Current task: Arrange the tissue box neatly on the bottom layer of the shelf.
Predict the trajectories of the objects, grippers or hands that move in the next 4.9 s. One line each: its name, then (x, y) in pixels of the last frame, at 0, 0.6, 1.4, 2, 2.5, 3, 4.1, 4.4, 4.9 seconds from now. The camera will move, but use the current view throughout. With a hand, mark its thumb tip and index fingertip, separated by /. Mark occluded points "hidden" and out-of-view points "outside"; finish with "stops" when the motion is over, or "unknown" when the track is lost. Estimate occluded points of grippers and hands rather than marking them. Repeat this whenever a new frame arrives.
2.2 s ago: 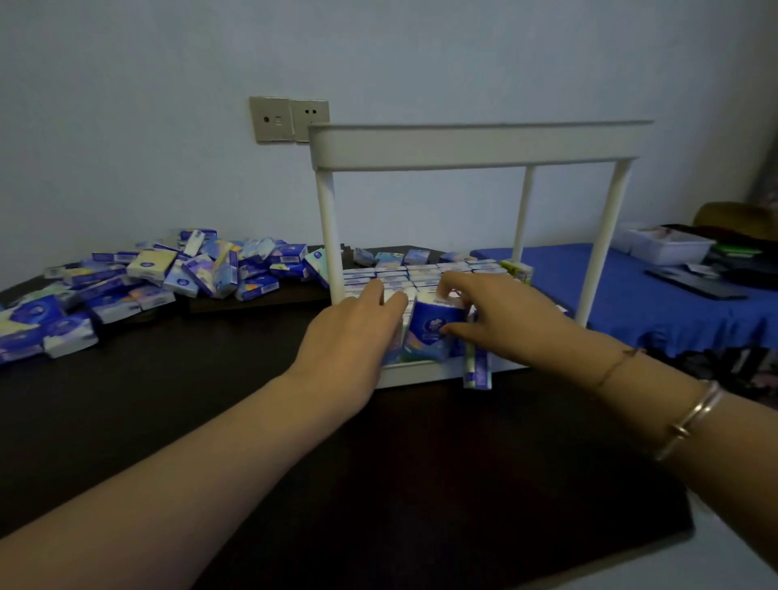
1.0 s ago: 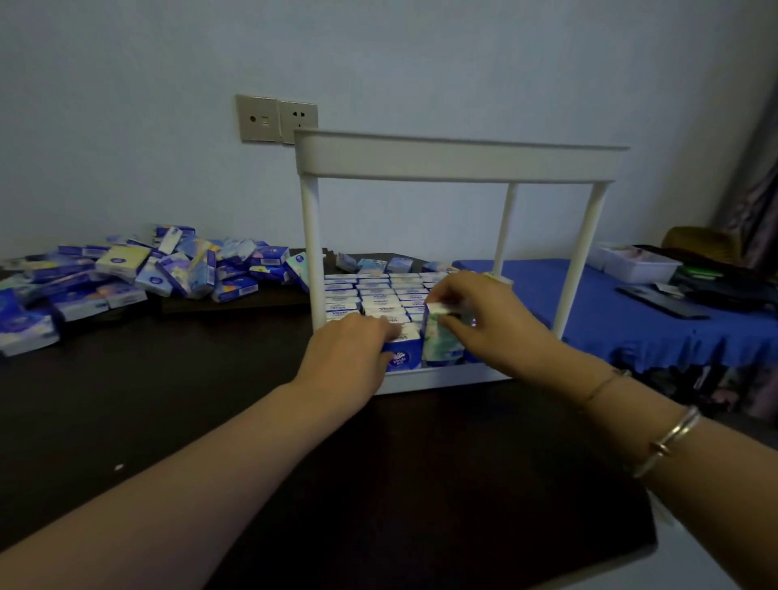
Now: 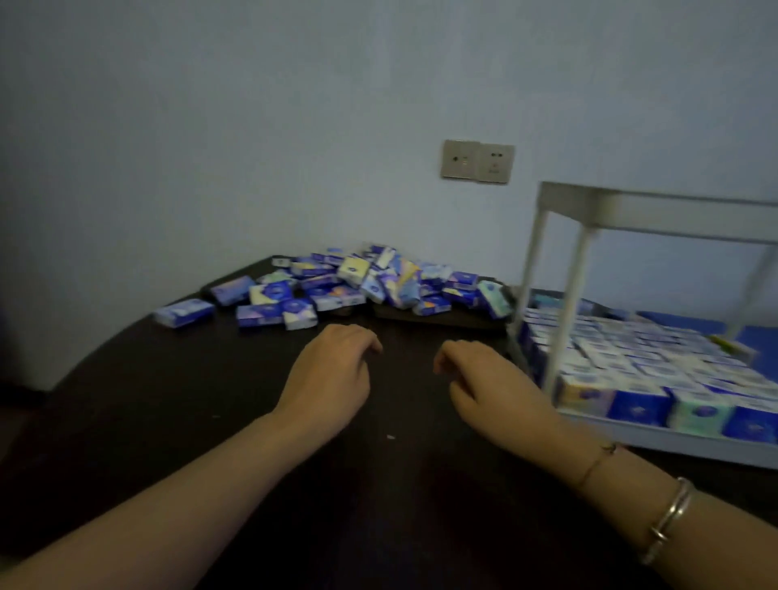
blue and lilac tissue pack: (259, 315) (259, 315) (349, 366) (744, 436) (749, 396) (727, 410) hidden hidden hidden
blue and cream tissue pack: (299, 314) (299, 314) (405, 373) outside (771, 404) (745, 412) hidden hidden hidden
light blue floral tissue pack: (185, 313) (185, 313) (185, 313) (185, 313) (185, 313) (185, 313) (185, 313) (185, 313) (168, 318)
blue and pale yellow tissue pack: (271, 293) (271, 293) (271, 293) (271, 293) (271, 293) (271, 293) (271, 293) (271, 293) (261, 312)
left hand: (360, 356)/(385, 340) (261, 323)/(246, 296) (356, 349)/(351, 331) (757, 428)/(765, 396) (756, 392)/(772, 371) (726, 403)/(740, 363) (254, 331)/(259, 316) (207, 303)/(191, 272) (238, 313)/(227, 298)
right hand: (450, 379)/(436, 369) (270, 315)/(274, 290) (397, 380)/(400, 343) outside outside/(773, 374) (748, 422)/(739, 353) (337, 352)/(325, 318) (269, 316)/(266, 283) (256, 317)/(258, 300)

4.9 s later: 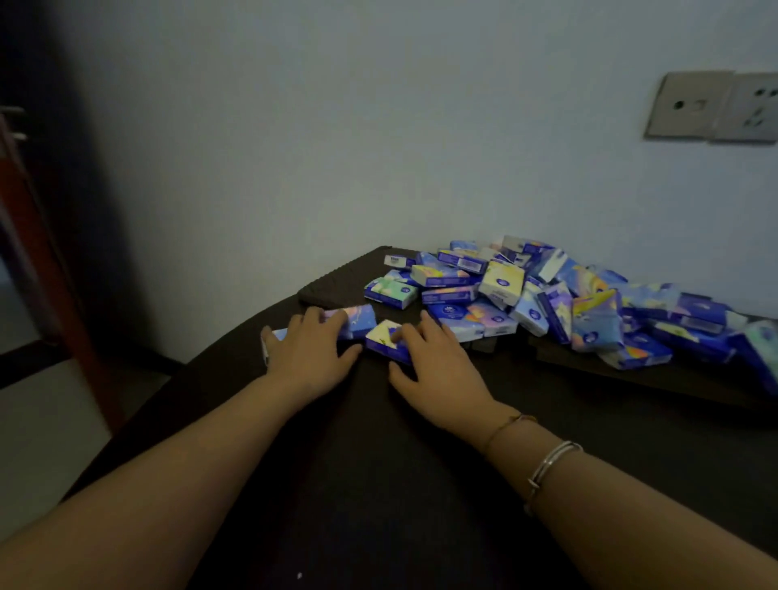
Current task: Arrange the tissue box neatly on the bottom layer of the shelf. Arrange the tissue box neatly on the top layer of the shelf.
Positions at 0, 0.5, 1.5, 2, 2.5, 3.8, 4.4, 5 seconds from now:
light blue floral tissue pack: (275, 341) (374, 520) hidden hidden hidden hidden outside outside
blue and pink tissue pack: (353, 321) (527, 508) hidden hidden hidden hidden outside outside
blue and pale yellow tissue pack: (389, 341) (640, 588) hidden hidden hidden hidden hidden outside
left hand: (360, 341)/(346, 316) (525, 529)/(522, 467) unknown
right hand: (386, 356)/(388, 327) outside/(601, 528) unknown

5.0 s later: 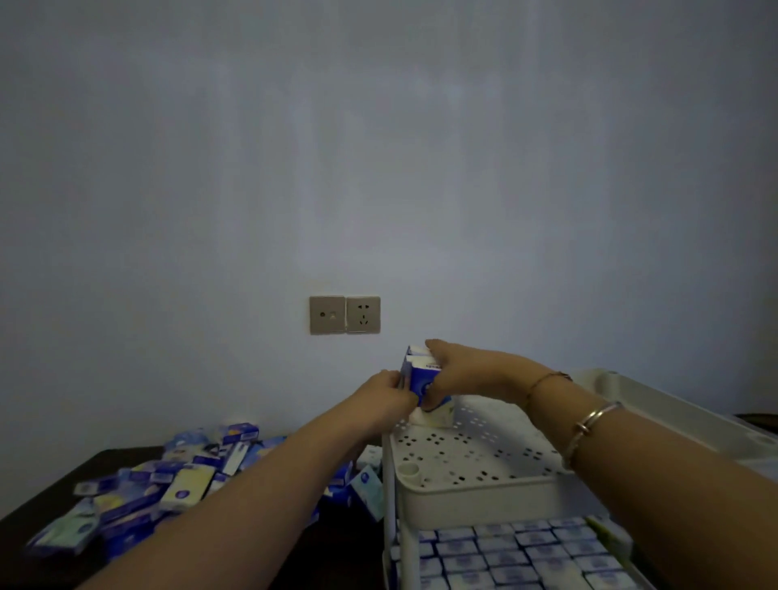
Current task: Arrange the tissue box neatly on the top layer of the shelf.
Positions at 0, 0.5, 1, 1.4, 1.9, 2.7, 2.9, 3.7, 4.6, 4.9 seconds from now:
blue and pale yellow tissue pack: (429, 393) (433, 394) (424, 392) (425, 394) (429, 375) stops
periwinkle and pink tissue pack: hidden hidden hidden hidden hidden (145, 516) (139, 518) outside outside outside
light blue and yellow tissue pack: hidden hidden hidden hidden hidden (253, 465) (250, 477) outside outside outside
left hand: (411, 403)/(413, 396) (412, 400)/(399, 370) (442, 401)/(398, 334) (423, 398)/(369, 342) (176, 520)/(172, 476) (188, 533)/(162, 494) (174, 545)/(165, 514) outside outside outside
right hand: (421, 404)/(424, 360) (432, 391)/(437, 367) (433, 394)/(436, 349) (448, 380)/(454, 336) (223, 475)/(224, 429) (217, 521)/(229, 469) (234, 519)/(232, 475) outside outside outside

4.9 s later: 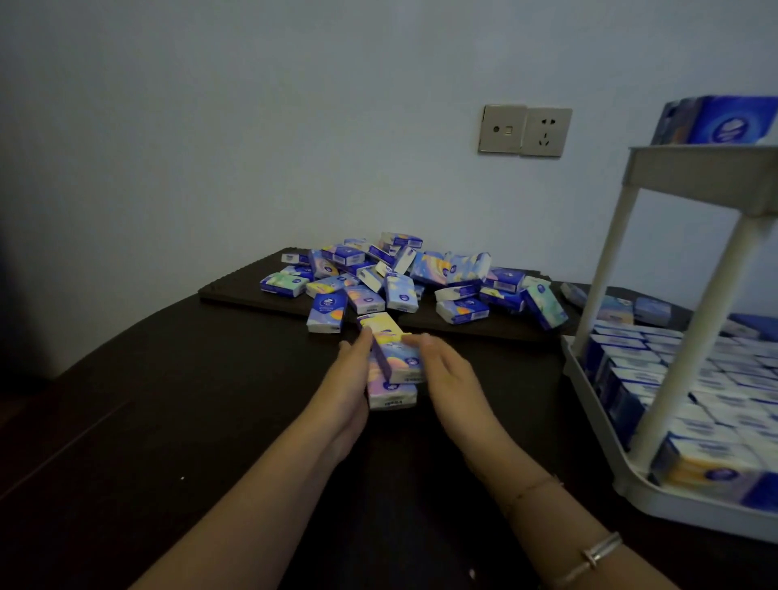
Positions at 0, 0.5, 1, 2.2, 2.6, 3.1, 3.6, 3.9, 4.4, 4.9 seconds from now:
blue and white tissue pack: (391, 403) (413, 342) (446, 253) outside (763, 95) (739, 112) (717, 128) stops
periwinkle and pink tissue pack: (389, 388) (392, 387) (457, 275) (764, 113) (757, 112) (745, 120) (733, 129) stops
light blue and yellow tissue pack: (397, 356) (399, 349) (466, 307) (767, 164) (753, 162) hidden hidden hidden hidden hidden
yellow tissue pack: (379, 325) (379, 325) (379, 325) (379, 325) (379, 325) (379, 325) (379, 325) (378, 323) (382, 316) (358, 313)
blue and orange tissue pack: (326, 311) (326, 311) (326, 311) (326, 311) (326, 311) (326, 311) (326, 311) (327, 305) (372, 333) (347, 301)
left hand: (373, 325)/(371, 338) (394, 345)/(382, 311) (470, 330)/(452, 268) outside/(689, 153) (737, 206)/(695, 167) (563, 159)/(541, 133) (319, 313)/(306, 285) (341, 310)/(305, 300) (369, 350)/(382, 302) (363, 318)/(340, 283)
right hand: (417, 333)/(400, 331) (394, 379)/(403, 319) (477, 322)/(471, 266) (758, 177)/(765, 147) outside/(714, 168) (678, 8)/outside (379, 313)/(388, 282) (367, 333)/(394, 308) (383, 343)/(379, 311) (399, 300)/(403, 282)

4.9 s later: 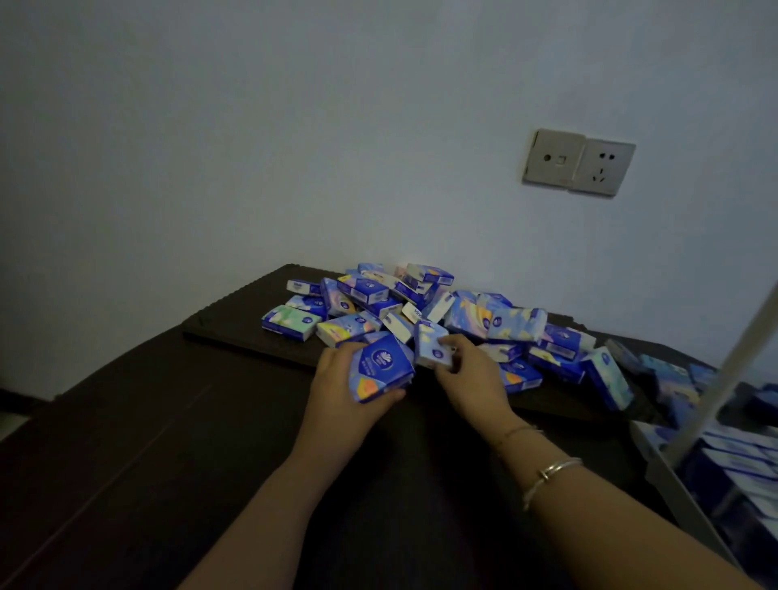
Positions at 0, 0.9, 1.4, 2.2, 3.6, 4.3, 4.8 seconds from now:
yellow tissue pack: (395, 384) hidden hidden outside hidden hidden hidden
blue and orange tissue pack: (381, 366) (433, 372) outside hidden outside stops
pale blue tissue pack: (434, 344) (462, 402) (666, 371) hidden hidden hidden hidden
bunch of blue pastel tissue packs: (514, 369) (514, 369) (514, 369) (514, 369) (514, 369) (492, 365) (479, 368)
left hand: (401, 391)/(374, 343) (466, 399)/(423, 338) outside outside outside/(745, 215) (406, 404)/(391, 361) (403, 402)/(396, 362)
right hand: (437, 359)/(440, 335) (466, 376)/(457, 367) outside/(772, 409) unknown

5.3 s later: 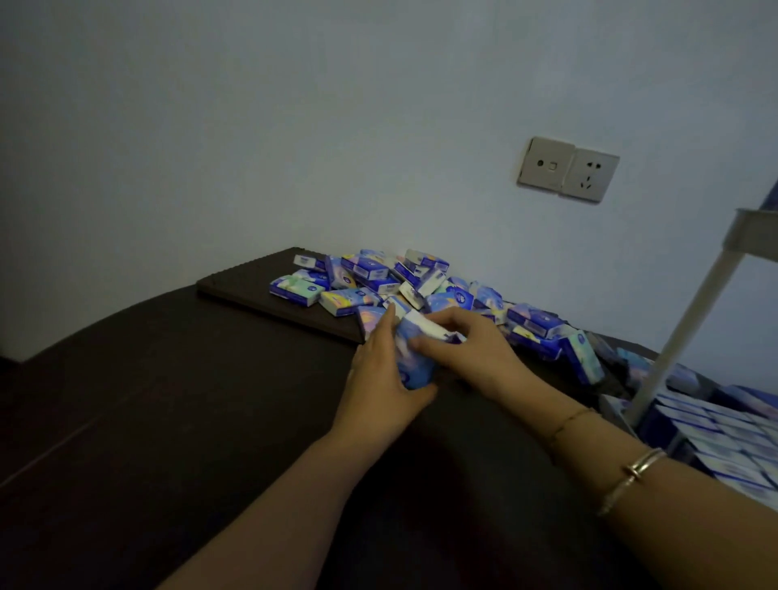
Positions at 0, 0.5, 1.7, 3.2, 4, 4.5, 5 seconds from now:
bunch of blue pastel tissue packs: (419, 347) (341, 322) (617, 224) outside outside hidden hidden
left hand: (443, 386)/(396, 299) (377, 334)/(304, 273) (538, 145)/(640, 209) outside outside/(708, 127) (343, 235)/(359, 232) (311, 301)/(300, 265)
right hand: (408, 339)/(416, 319) (380, 285)/(362, 315) (625, 287)/(653, 162) outside outside (453, 263)/(452, 258) (352, 313)/(355, 278)

